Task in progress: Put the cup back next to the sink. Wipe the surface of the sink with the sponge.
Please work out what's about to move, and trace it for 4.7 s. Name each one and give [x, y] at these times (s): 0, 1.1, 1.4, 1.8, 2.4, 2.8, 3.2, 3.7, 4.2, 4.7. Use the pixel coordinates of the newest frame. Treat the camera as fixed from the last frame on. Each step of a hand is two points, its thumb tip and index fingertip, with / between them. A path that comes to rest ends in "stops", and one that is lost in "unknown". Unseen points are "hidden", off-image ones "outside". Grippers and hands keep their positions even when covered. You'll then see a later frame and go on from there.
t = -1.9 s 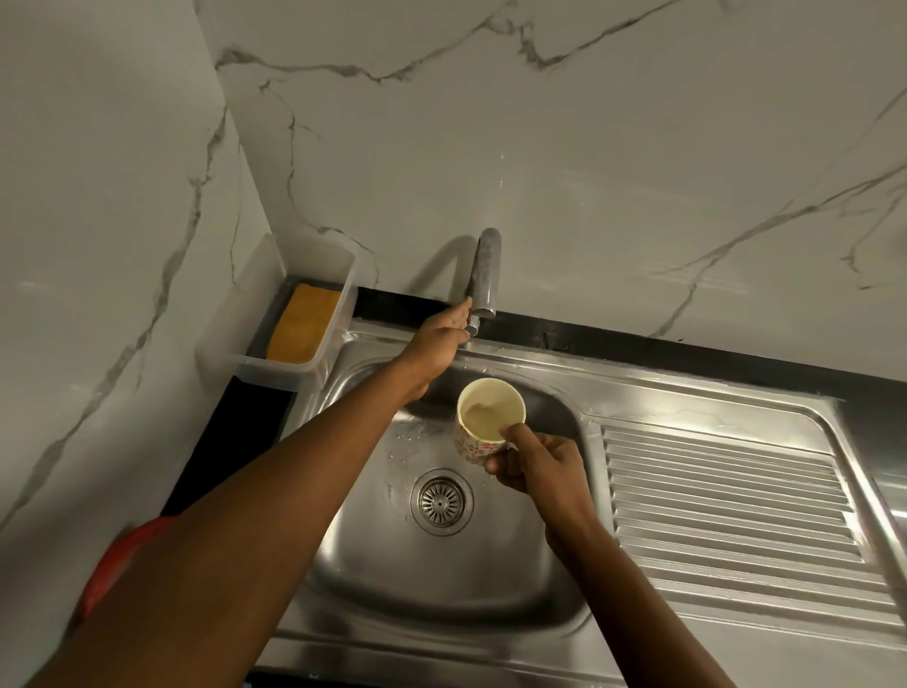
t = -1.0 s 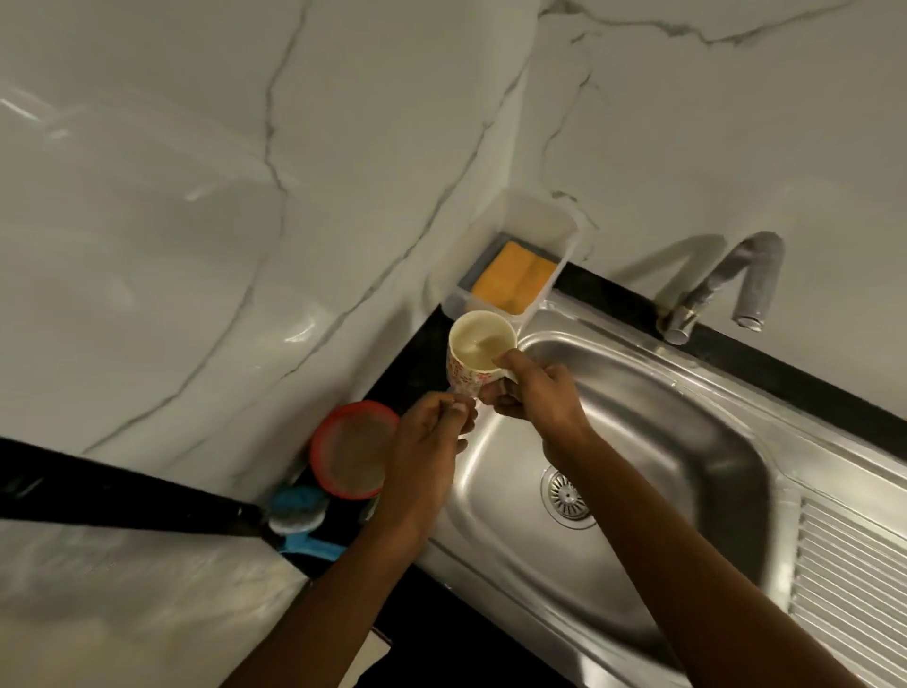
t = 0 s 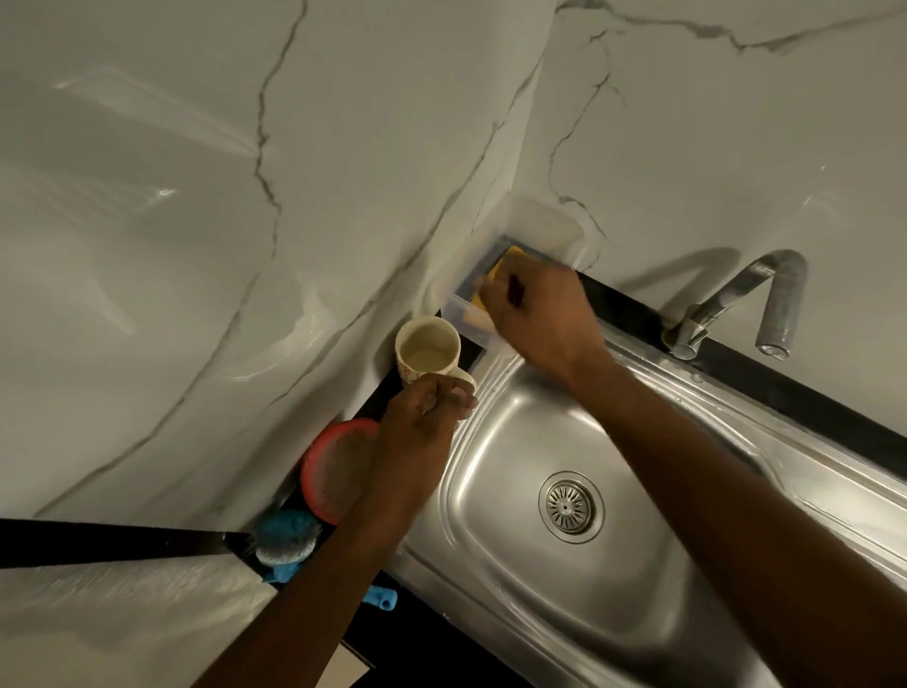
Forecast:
orange sponge cloth: [503, 270] [516, 255] [600, 332] [629, 455] [593, 400] [612, 360] [753, 433] outside [816, 444] [886, 488]
left hand: [457, 392]/[475, 396] [524, 368]/[537, 368] [545, 386]/[559, 386] [616, 423]/[605, 409] [587, 398]/[591, 383] [586, 458]/[595, 448] [655, 502]/[667, 497] [741, 555]/[742, 548] [776, 570]/[785, 563] [851, 601]/[865, 599]
right hand: [490, 280]/[506, 301] [552, 233]/[548, 218] [644, 320]/[623, 299] [675, 455]/[631, 422] [583, 428]/[593, 360] [609, 399]/[593, 342] [752, 470]/[733, 413] outside [811, 451]/[795, 420] [883, 493]/[867, 455]

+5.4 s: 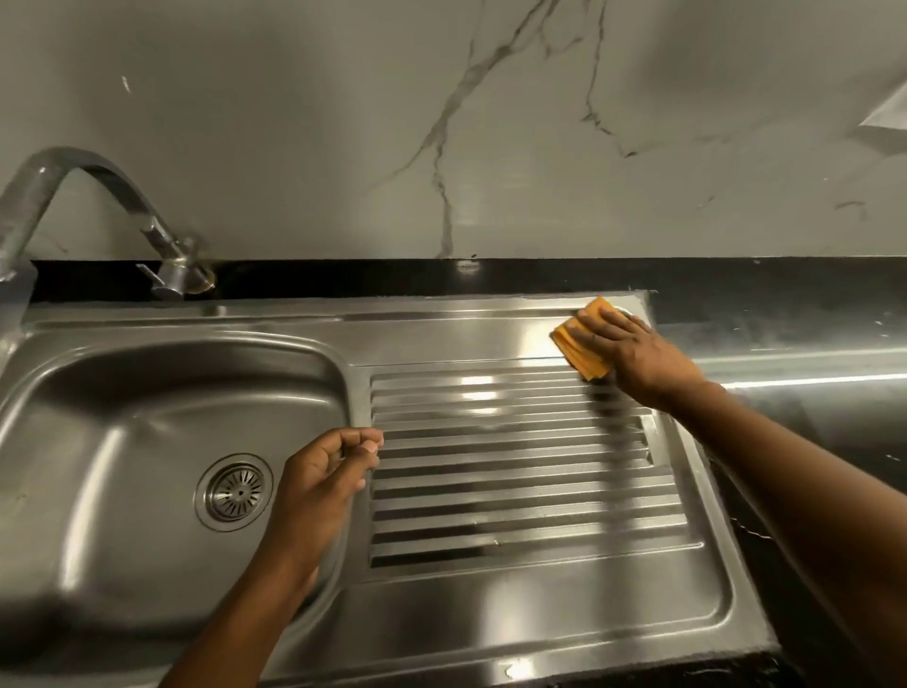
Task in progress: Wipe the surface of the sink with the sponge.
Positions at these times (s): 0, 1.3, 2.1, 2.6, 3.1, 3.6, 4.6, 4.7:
orange sponge cloth: [588, 339] [441, 363] [634, 367] [364, 418] [597, 422] [501, 482] [702, 483] [715, 507]
left hand: [368, 445]/[380, 435] [273, 487]/[290, 475] [284, 490]/[301, 479] [248, 499]/[265, 488] [287, 504]/[305, 491] [265, 535]/[284, 523] [447, 611]/[465, 601] [482, 621]/[499, 608]
right hand: [604, 369]/[575, 320] [404, 385]/[431, 341] [633, 364]/[627, 368] [334, 445]/[344, 404] [612, 413]/[589, 410] [468, 497]/[500, 455] [721, 503]/[705, 485] [730, 527]/[718, 505]

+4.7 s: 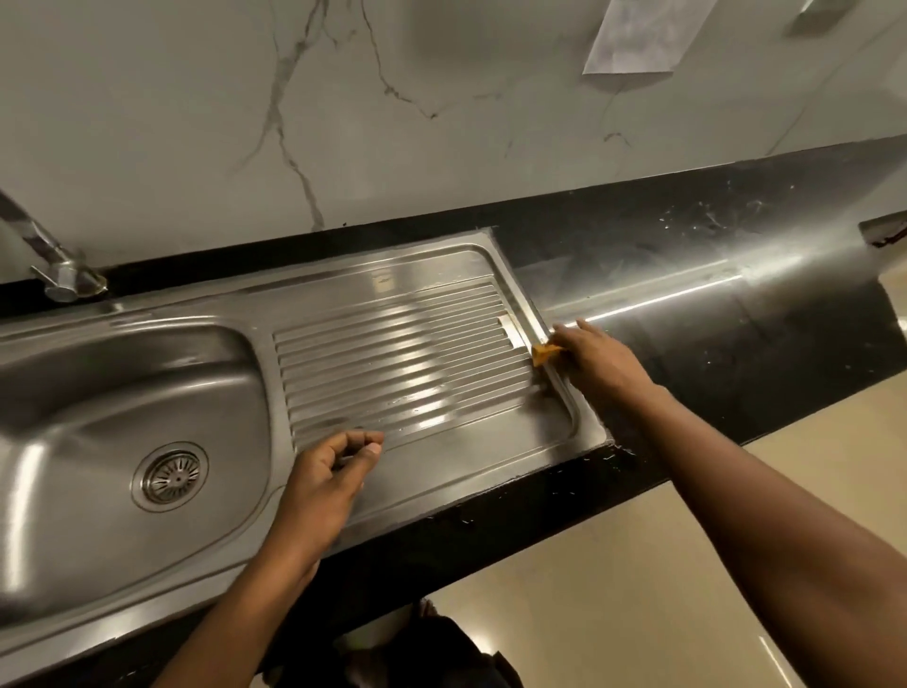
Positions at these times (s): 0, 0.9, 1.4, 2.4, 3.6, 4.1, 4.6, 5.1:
orange sponge cloth: [548, 353] [445, 503] [169, 542] hidden [455, 248] [445, 261] [246, 315] [410, 276]
left hand: [373, 445]/[384, 433] [314, 465]/[328, 455] [132, 480]/[148, 469] [151, 436]/[175, 438] [212, 367]/[228, 372] [206, 364]/[236, 367] [193, 383]/[216, 376] [210, 373]/[232, 364]
right hand: [559, 363]/[551, 351] [429, 541]/[467, 490] [150, 546]/[167, 571] [182, 472]/[177, 451] [456, 266]/[465, 232] [429, 270]/[453, 249] [224, 339]/[230, 302] [423, 254]/[421, 259]

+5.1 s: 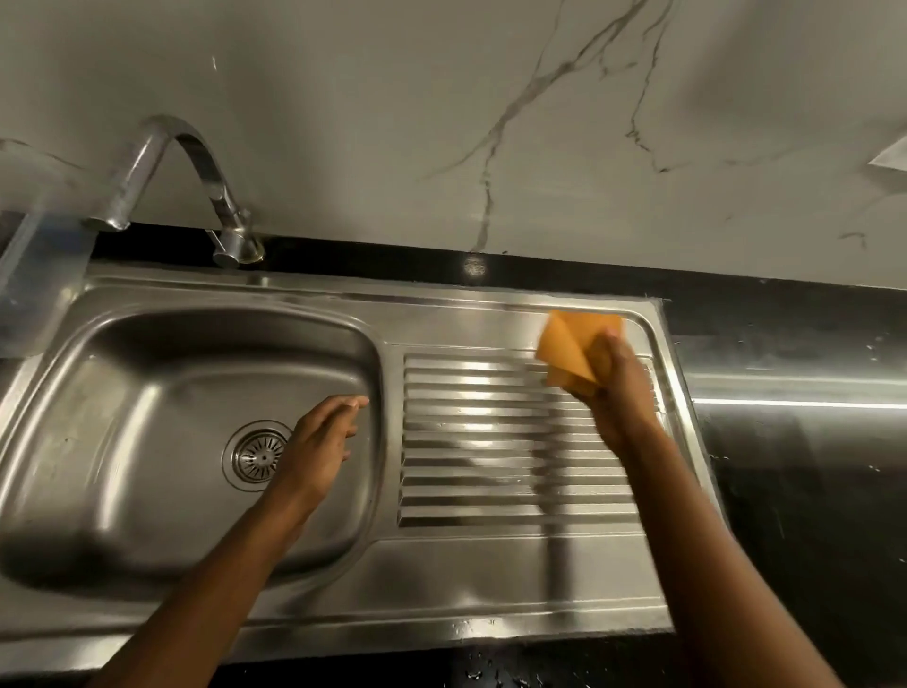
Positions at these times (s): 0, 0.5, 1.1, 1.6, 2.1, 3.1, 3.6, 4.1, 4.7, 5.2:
orange sponge cloth: [578, 349] [569, 361] [463, 371] [617, 413] [391, 437] [462, 494] [444, 540] [696, 614] [297, 683] outside
left hand: [347, 400]/[370, 395] [334, 416]/[358, 411] [342, 419]/[367, 417] [335, 436]/[362, 433] [327, 443]/[354, 447] [313, 478]/[340, 480] [294, 511]/[328, 512] [338, 575]/[370, 573] [201, 579]/[245, 576] [133, 582]/[184, 581]
right hand: [606, 333]/[595, 333] [551, 374]/[584, 351] [468, 387]/[463, 367] [594, 427]/[613, 404] [394, 469]/[376, 440] [440, 523]/[478, 478] [465, 550]/[450, 529] [660, 634]/[689, 592] outside/[295, 671] outside

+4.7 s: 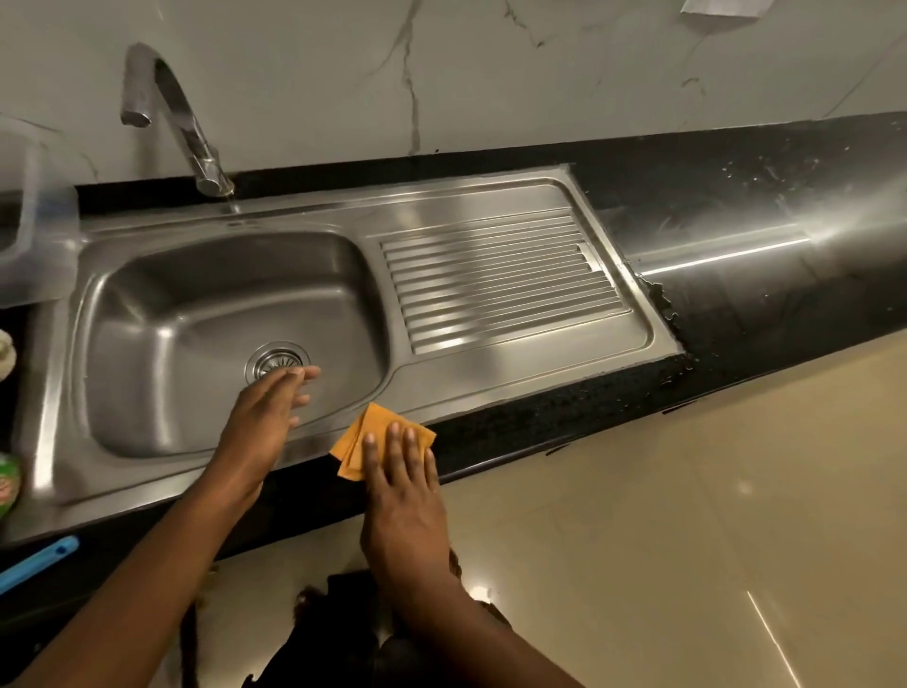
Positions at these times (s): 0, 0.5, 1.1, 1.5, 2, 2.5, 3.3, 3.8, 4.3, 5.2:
orange sponge cloth: [378, 441] [308, 475] [396, 420] [217, 474] [77, 446] [74, 345] [129, 447] [310, 420] [304, 238] [169, 235]
left hand: [292, 367]/[321, 365] [246, 371]/[280, 371] [107, 436]/[145, 422] [14, 467]/[56, 445] outside outside outside/[37, 386] [41, 327]/[81, 321] [96, 287]/[130, 281] [85, 250]/[118, 250]
right hand: [376, 498]/[375, 428] [341, 474]/[318, 462] [396, 435]/[409, 387] [217, 485]/[227, 432] [80, 484]/[94, 410] [67, 330]/[68, 359] [135, 445]/[150, 458] [262, 413]/[297, 420] [301, 218]/[304, 236] [154, 268]/[155, 235]

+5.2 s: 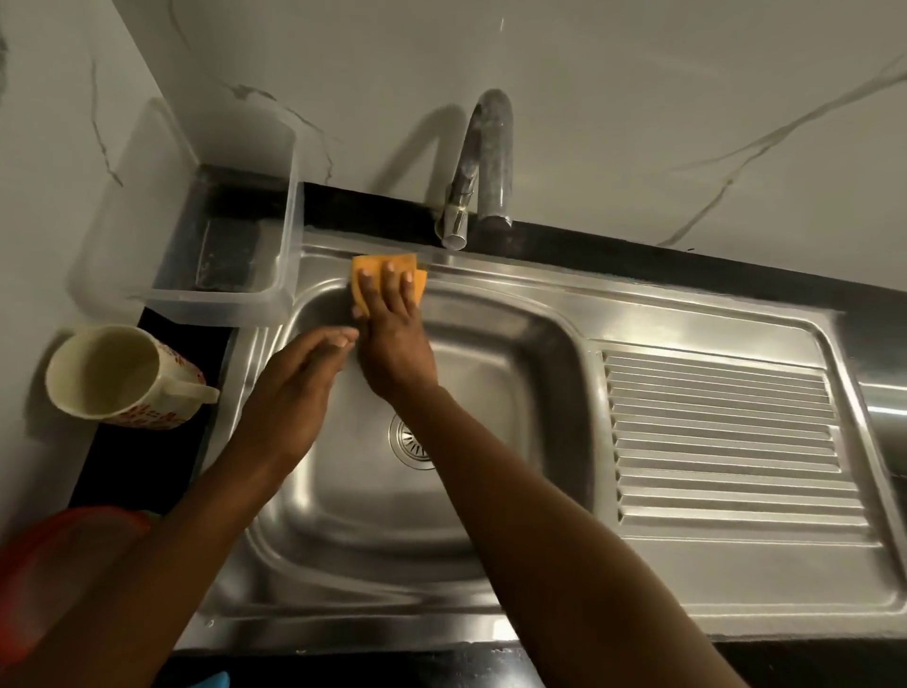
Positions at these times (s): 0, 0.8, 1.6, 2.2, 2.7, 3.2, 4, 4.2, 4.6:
orange sponge cloth: [387, 281] [698, 292] [428, 318] [584, 300] [368, 275] [479, 309] [506, 552] [408, 552] [294, 528]
left hand: [343, 337]/[365, 329] [466, 381]/[480, 368] [382, 369]/[408, 359] [331, 352]/[357, 343] [313, 374]/[342, 362] [348, 403]/[375, 394] [359, 419]/[386, 413] [342, 417]/[371, 409] [322, 410]/[352, 403]
right hand: [361, 316]/[371, 273] [676, 292]/[680, 280] [446, 299]/[434, 294] [552, 311]/[581, 293] [347, 327]/[349, 275] [522, 337]/[487, 322] [501, 558]/[512, 562] [390, 551]/[417, 578] [289, 526]/[293, 554]

